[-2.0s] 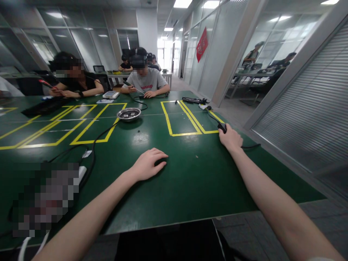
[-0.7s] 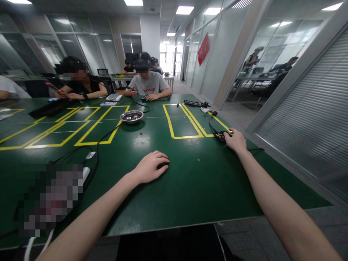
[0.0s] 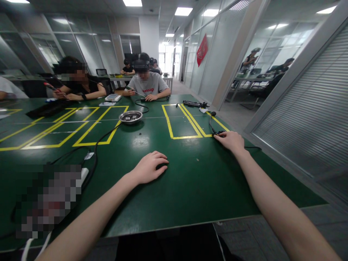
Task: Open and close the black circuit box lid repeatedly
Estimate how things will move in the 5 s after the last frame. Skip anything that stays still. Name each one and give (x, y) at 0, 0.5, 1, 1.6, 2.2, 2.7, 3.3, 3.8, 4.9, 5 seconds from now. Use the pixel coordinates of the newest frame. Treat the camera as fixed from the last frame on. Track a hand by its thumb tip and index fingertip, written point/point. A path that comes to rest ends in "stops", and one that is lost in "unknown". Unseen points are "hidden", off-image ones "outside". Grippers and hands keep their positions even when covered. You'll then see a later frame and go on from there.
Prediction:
black circuit box with power cord: (220, 135) (219, 135) (202, 147) (171, 170) (174, 168) (172, 167) (167, 164) (166, 164) (167, 171) (168, 170)
black circuit box lid: hidden hidden hidden (162, 169) (169, 157) (167, 153) stops
left hand: (167, 167)/(170, 165) (166, 167)/(169, 166) (166, 167)/(169, 166) (169, 177)/(171, 164) (166, 177)/(168, 164) (166, 171)/(167, 159) (163, 169)/(167, 161) (157, 162)/(155, 163) (160, 172)/(154, 173) (160, 171)/(154, 173)

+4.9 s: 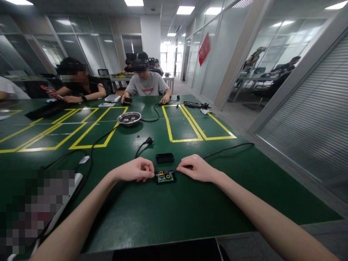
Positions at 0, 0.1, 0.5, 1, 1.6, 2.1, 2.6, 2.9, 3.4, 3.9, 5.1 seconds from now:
black circuit box lid: (165, 158) (165, 158) (165, 158) (165, 158) (165, 158) (165, 157) (165, 161) (166, 162) (165, 164) (166, 169) (167, 169)
left hand: (157, 178)/(152, 179) (158, 178)/(152, 178) (158, 179)/(149, 179) (157, 178)/(152, 179) (156, 178)/(151, 180) (155, 159)/(154, 162) (158, 164)/(155, 164) (158, 165)/(155, 163) (157, 167)/(154, 165) (159, 181)/(156, 171) (161, 179)/(165, 167)
right hand: (176, 169)/(180, 175) (176, 169)/(180, 174) (177, 174)/(179, 178) (177, 172)/(179, 178) (173, 165)/(175, 168) (175, 160)/(174, 155) (173, 164)/(173, 157) (172, 164)/(176, 159) (172, 159)/(171, 159) (176, 172)/(172, 169) (175, 177)/(164, 167)

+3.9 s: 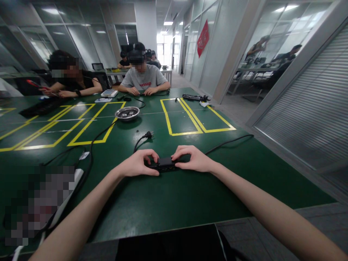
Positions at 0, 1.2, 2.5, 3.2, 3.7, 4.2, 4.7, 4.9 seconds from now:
black circuit box with power cord: (166, 168) (167, 167) (169, 162) (168, 161) (166, 162) (168, 160) (172, 164) (170, 155)
black circuit box lid: (166, 162) (167, 162) (169, 159) (168, 158) (166, 158) (168, 157) (172, 162) (170, 152)
left hand: (159, 174)/(156, 164) (161, 172)/(165, 161) (167, 164)/(166, 159) (165, 163)/(165, 156) (165, 158)/(165, 162) (165, 162)/(165, 156) (167, 162)/(165, 159) (165, 160)/(167, 147)
right hand: (176, 165)/(172, 162) (176, 170)/(164, 160) (169, 166)/(166, 158) (169, 166)/(164, 154) (175, 162)/(165, 158) (171, 163)/(169, 156) (171, 169)/(161, 156) (173, 158)/(165, 146)

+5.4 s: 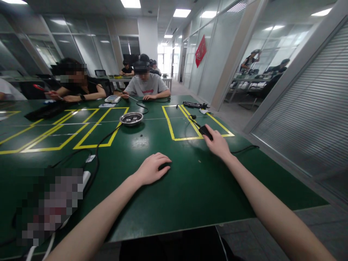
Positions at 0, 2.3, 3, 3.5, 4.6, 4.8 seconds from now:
black circuit box with power cord: (206, 133) hidden (221, 136) (219, 136) (176, 163) (172, 176)
black circuit box lid: (206, 130) hidden hidden hidden (166, 162) (166, 161)
left hand: (169, 168)/(172, 165) (169, 167)/(162, 171) (169, 167)/(162, 171) (169, 166)/(162, 171) (173, 169)/(170, 159) (176, 186)/(165, 176)

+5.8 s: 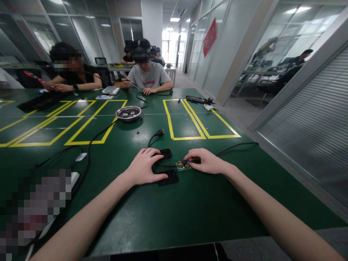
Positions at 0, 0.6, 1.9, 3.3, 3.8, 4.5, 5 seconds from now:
black circuit box with power cord: (181, 167) (164, 169) (162, 167) (165, 178) (166, 176) (165, 172) (165, 172)
left hand: (167, 177)/(165, 158) (164, 172)/(163, 160) (154, 164)/(152, 165) (156, 181)/(150, 178) (158, 177)/(148, 174) (159, 172)/(153, 171) (157, 158)/(157, 151)
right hand: (190, 165)/(185, 164) (171, 166)/(168, 167) (177, 163)/(179, 165) (175, 173)/(181, 177) (175, 165)/(182, 173) (174, 159)/(179, 165) (174, 159)/(168, 151)

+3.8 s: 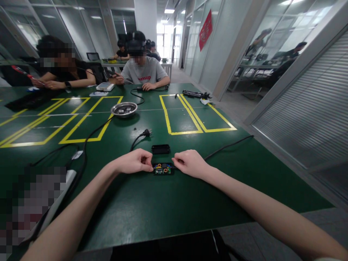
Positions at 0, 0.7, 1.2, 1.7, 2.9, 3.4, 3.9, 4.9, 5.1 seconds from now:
black circuit box lid: (161, 149) (161, 149) (161, 149) (161, 155) (163, 156) (162, 156) (163, 156) (163, 165) (165, 164)
left hand: (156, 172)/(146, 169) (157, 167)/(152, 166) (155, 153)/(154, 147) (154, 157)/(155, 150) (155, 156)/(155, 154) (155, 155)/(154, 152) (155, 156)/(155, 153) (160, 163)/(158, 163) (163, 158)/(158, 163)
right hand: (173, 159)/(180, 167) (172, 154)/(177, 160) (172, 154)/(165, 146) (172, 156)/(165, 150) (173, 157)/(168, 154) (173, 157)/(168, 154) (173, 158)/(168, 155) (169, 164)/(168, 162) (169, 159)/(172, 163)

